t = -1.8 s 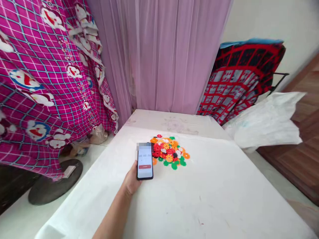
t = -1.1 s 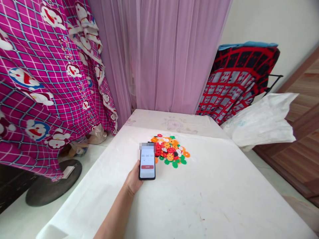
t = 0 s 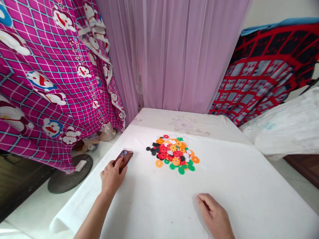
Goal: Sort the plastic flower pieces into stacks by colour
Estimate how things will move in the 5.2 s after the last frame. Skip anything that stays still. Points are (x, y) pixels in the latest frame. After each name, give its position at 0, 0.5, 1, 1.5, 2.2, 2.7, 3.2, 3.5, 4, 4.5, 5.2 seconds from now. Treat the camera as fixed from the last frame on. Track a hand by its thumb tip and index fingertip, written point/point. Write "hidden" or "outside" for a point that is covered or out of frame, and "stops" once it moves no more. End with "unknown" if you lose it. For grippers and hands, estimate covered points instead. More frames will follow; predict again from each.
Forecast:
smartphone: (123, 159) (114, 167) stops
orange plastic flower piece: hidden hidden hidden hidden (193, 160) (199, 163) (182, 169) (171, 172) (171, 172) (170, 169) (168, 168)
left hand: (125, 166)/(122, 158) (135, 163)/(129, 155) (171, 166)/(171, 159) (176, 173)/(178, 164) (172, 163)/(173, 154) (185, 163)/(188, 156) (170, 161)/(169, 152) (164, 158)/(163, 150) (166, 160)/(166, 151) (159, 157)/(159, 150) (167, 170)/(168, 164)
right hand: (198, 198)/(198, 203) (192, 174)/(191, 166) (188, 166)/(186, 158) (186, 168)/(185, 163) (194, 161)/(192, 159) (199, 162)/(199, 163) (184, 169)/(184, 169) (175, 169)/(171, 167) (179, 168)/(174, 166) (168, 173)/(169, 166) (182, 165)/(180, 165)

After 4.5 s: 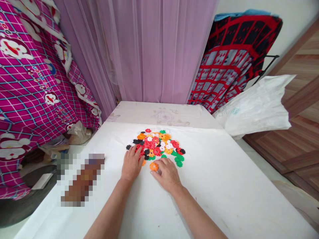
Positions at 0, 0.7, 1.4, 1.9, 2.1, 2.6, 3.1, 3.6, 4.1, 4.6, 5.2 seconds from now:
orange plastic flower piece: hidden (168, 151) (169, 149) (170, 151) (166, 155) (153, 167) (152, 168) (152, 168) (152, 168) (152, 168) (156, 164)
left hand: (141, 155)/(141, 148) (151, 167)/(151, 161) (150, 170)/(151, 163) (152, 171)/(151, 162) (152, 171)/(151, 163) (145, 174)/(147, 165) (138, 165)/(141, 163) (139, 164)/(142, 160) (141, 165)/(140, 159) (142, 166)/(141, 159) (143, 167)/(140, 160)
right hand: (152, 170)/(153, 163) (166, 159)/(163, 159) (166, 148)/(169, 146) (169, 149)/(169, 141) (177, 150)/(174, 140) (154, 171)/(155, 159) (154, 173)/(152, 162) (154, 172)/(152, 161) (154, 171)/(153, 162) (154, 172)/(152, 161) (158, 168)/(156, 157)

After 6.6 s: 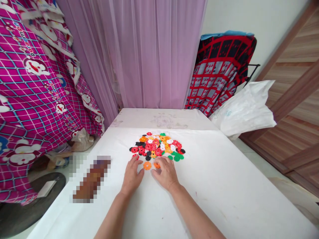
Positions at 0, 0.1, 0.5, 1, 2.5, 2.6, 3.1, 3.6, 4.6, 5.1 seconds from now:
orange plastic flower piece: (147, 165) (147, 165) (147, 166) (147, 168) (152, 177) (151, 177) (158, 164) stops
left hand: (141, 169)/(142, 163) (135, 167)/(139, 162) (131, 161)/(133, 157) (131, 158)/(133, 154) stops
right hand: (154, 169)/(153, 163) (150, 170)/(150, 164) (148, 169)/(148, 164) (146, 170)/(147, 165) (152, 180)/(148, 172) (155, 174)/(151, 170) (159, 158)/(158, 158) (157, 164)/(158, 159) (173, 156)/(170, 155) (171, 152)/(169, 151)

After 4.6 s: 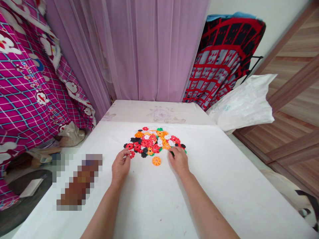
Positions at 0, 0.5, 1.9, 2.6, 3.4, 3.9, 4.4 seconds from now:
orange plastic flower piece: (166, 145) (166, 145) (157, 159) stops
left hand: (128, 156)/(130, 153) (128, 155)/(130, 153) (126, 154)/(127, 152) (126, 154)/(128, 152) (120, 155)/(123, 150) (123, 156)/(126, 151) (123, 156)/(126, 151)
right hand: (170, 152)/(168, 151) (169, 148)/(166, 146) (158, 163)/(158, 157) (156, 164)/(156, 156) (156, 148)/(154, 144) (155, 150)/(154, 148) (155, 152)/(156, 148)

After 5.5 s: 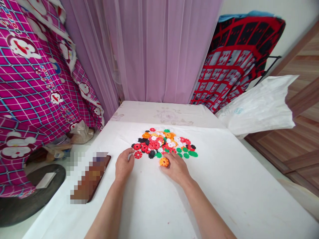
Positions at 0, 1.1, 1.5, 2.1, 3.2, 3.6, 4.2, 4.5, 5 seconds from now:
orange plastic flower piece: hidden hidden hidden hidden (176, 145) (164, 161) stops
left hand: (131, 156)/(134, 151) (131, 155)/(133, 151) (133, 155)/(137, 152) (135, 150)/(138, 149) (130, 147)/(134, 146) (130, 148)/(134, 146) stops
right hand: (163, 166)/(163, 157) (168, 150)/(166, 144) (174, 153)/(172, 150) (177, 151)/(175, 149) (177, 147)/(178, 144) (167, 163)/(165, 159) (164, 165)/(163, 158) (164, 165)/(163, 158) (172, 151)/(170, 149)

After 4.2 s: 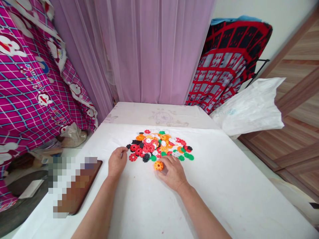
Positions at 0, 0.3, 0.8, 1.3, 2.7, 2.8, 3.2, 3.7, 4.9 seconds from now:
red plastic flower piece: hidden hidden hidden hidden (169, 152) (171, 151) (178, 152) hidden hidden
orange plastic flower piece: hidden hidden hidden hidden hidden hidden hidden (172, 152) (159, 165)
right hand: (159, 169)/(158, 162) (159, 169)/(157, 161) (167, 154)/(165, 152) (160, 146)/(158, 140) (167, 153)/(166, 147) (169, 153)/(168, 146) (174, 152)/(174, 145) (171, 155)/(172, 149) (160, 169)/(159, 162)

